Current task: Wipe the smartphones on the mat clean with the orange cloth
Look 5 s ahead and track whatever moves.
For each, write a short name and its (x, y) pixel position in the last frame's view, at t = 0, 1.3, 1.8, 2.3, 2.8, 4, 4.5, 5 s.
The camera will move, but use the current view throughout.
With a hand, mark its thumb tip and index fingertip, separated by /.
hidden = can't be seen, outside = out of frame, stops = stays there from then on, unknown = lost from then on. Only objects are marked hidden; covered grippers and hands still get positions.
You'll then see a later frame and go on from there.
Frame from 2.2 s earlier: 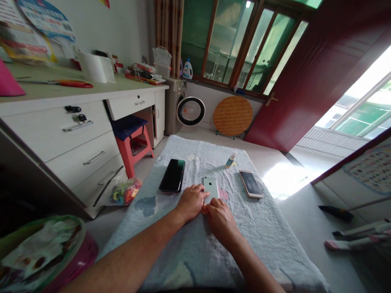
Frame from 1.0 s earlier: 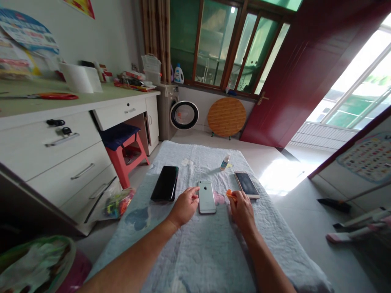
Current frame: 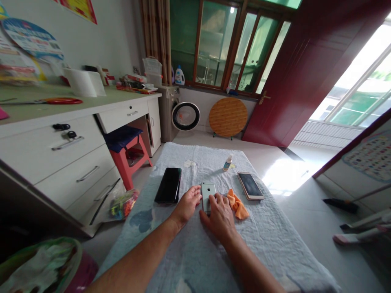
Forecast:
silver-backed smartphone: (209, 198) (210, 196) (210, 196) (218, 193) (252, 181) (249, 183) stops
left hand: (202, 192)/(203, 186) (202, 198)/(203, 187) (202, 196)/(204, 190) (199, 193)/(196, 184) (203, 199)/(201, 188) (203, 200)/(203, 189) (203, 200)/(203, 189) (199, 193)/(204, 183)
right hand: (204, 210)/(208, 203) (209, 205)/(214, 193) (210, 204)/(214, 192) (221, 202)/(226, 187) (249, 183)/(259, 177) (246, 186)/(256, 179) (247, 186)/(256, 180) (246, 185)/(249, 178)

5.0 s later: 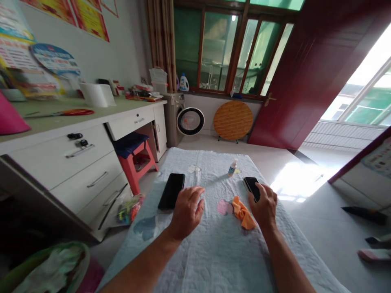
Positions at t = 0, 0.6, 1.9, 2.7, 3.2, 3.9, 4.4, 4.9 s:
orange cloth: (243, 213) (243, 213) (238, 213) (236, 211) (234, 209) (233, 210) (237, 207) (238, 211)
black smartphone: (172, 190) (175, 190) (180, 186) (209, 207) (211, 202) (213, 201) stops
left hand: (202, 201)/(207, 190) (182, 192)/(171, 177) (180, 184)/(178, 174) (204, 201)/(207, 190) (205, 201)/(208, 191) (206, 202)/(210, 191) (205, 205)/(211, 195) (206, 206)/(211, 196)
right hand: (252, 192)/(255, 184) (237, 197)/(237, 192) (237, 198)/(235, 194) (237, 215)/(230, 203) (231, 212)/(235, 208) (233, 209)/(234, 211) (237, 203)/(235, 205) (240, 206)/(237, 205)

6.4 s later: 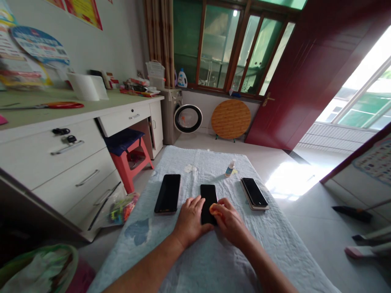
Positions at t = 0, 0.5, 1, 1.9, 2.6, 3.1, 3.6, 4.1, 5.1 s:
orange cloth: (214, 209) (212, 190) (202, 185) (216, 218) (202, 219) (225, 218) (213, 207) (208, 189) (215, 190)
left hand: (214, 227)/(205, 200) (212, 226)/(207, 201) (212, 227)/(208, 202) (210, 229)/(206, 200) (208, 232)/(206, 200) (205, 227)/(205, 201) (211, 228)/(207, 200) stops
right hand: (218, 213)/(210, 211) (214, 191)/(209, 192) (205, 184)/(200, 187) (222, 219)/(214, 224) (207, 221)/(201, 226) (229, 216)/(224, 220) (216, 207)/(211, 208) (210, 188)/(206, 190) (217, 189)/(213, 188)

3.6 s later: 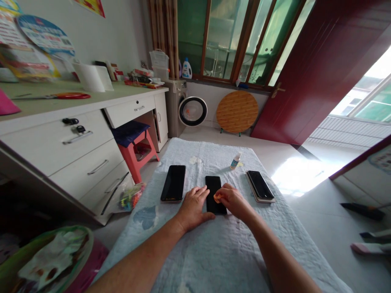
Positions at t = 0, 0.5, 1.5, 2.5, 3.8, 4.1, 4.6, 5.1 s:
orange cloth: (218, 198) (212, 181) (220, 181) (210, 174) (229, 203) (230, 212) (222, 213) (223, 182)
right hand: (220, 198)/(215, 199) (214, 180)/(211, 181) (222, 181)/(218, 180) (213, 175)/(210, 176) (230, 202)/(229, 207) (231, 212)/(230, 217) (227, 213)/(221, 214) (226, 182)/(221, 181)

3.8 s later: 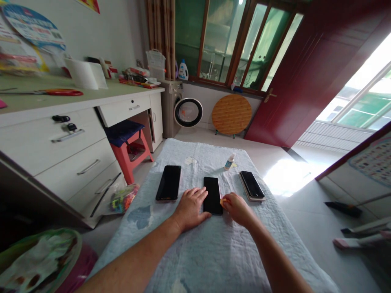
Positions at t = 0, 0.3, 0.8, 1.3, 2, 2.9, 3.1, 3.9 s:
orange cloth: (222, 202) (223, 210) (216, 211) (217, 182) (203, 174) (214, 174) (206, 175) (203, 182)
right hand: (224, 201)/(223, 206) (225, 210)/(224, 215) (221, 211)/(215, 212) (220, 182)/(215, 181) (205, 175)/(203, 177) (215, 176)/(213, 178) (207, 176)/(206, 178) (204, 182)/(201, 184)

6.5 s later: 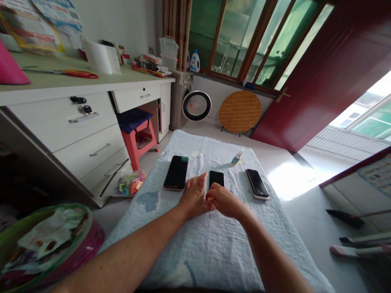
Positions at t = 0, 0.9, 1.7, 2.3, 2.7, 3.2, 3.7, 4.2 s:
orange cloth: (210, 199) (232, 203) (221, 198) (219, 208) (220, 209) (214, 210) (228, 212) (230, 204)
left hand: (212, 204)/(209, 173) (208, 194)/(215, 189) (211, 197)/(215, 189) (210, 194)/(216, 191) (210, 194)/(217, 191) (211, 197)/(217, 191) (211, 197)/(217, 191) (215, 203)/(216, 191)
right hand: (212, 200)/(208, 203) (236, 204)/(229, 204) (223, 199)/(218, 196) (221, 207)/(217, 208) (222, 207)/(220, 208) (215, 208)/(213, 209) (230, 210)/(226, 211) (232, 206)/(229, 206)

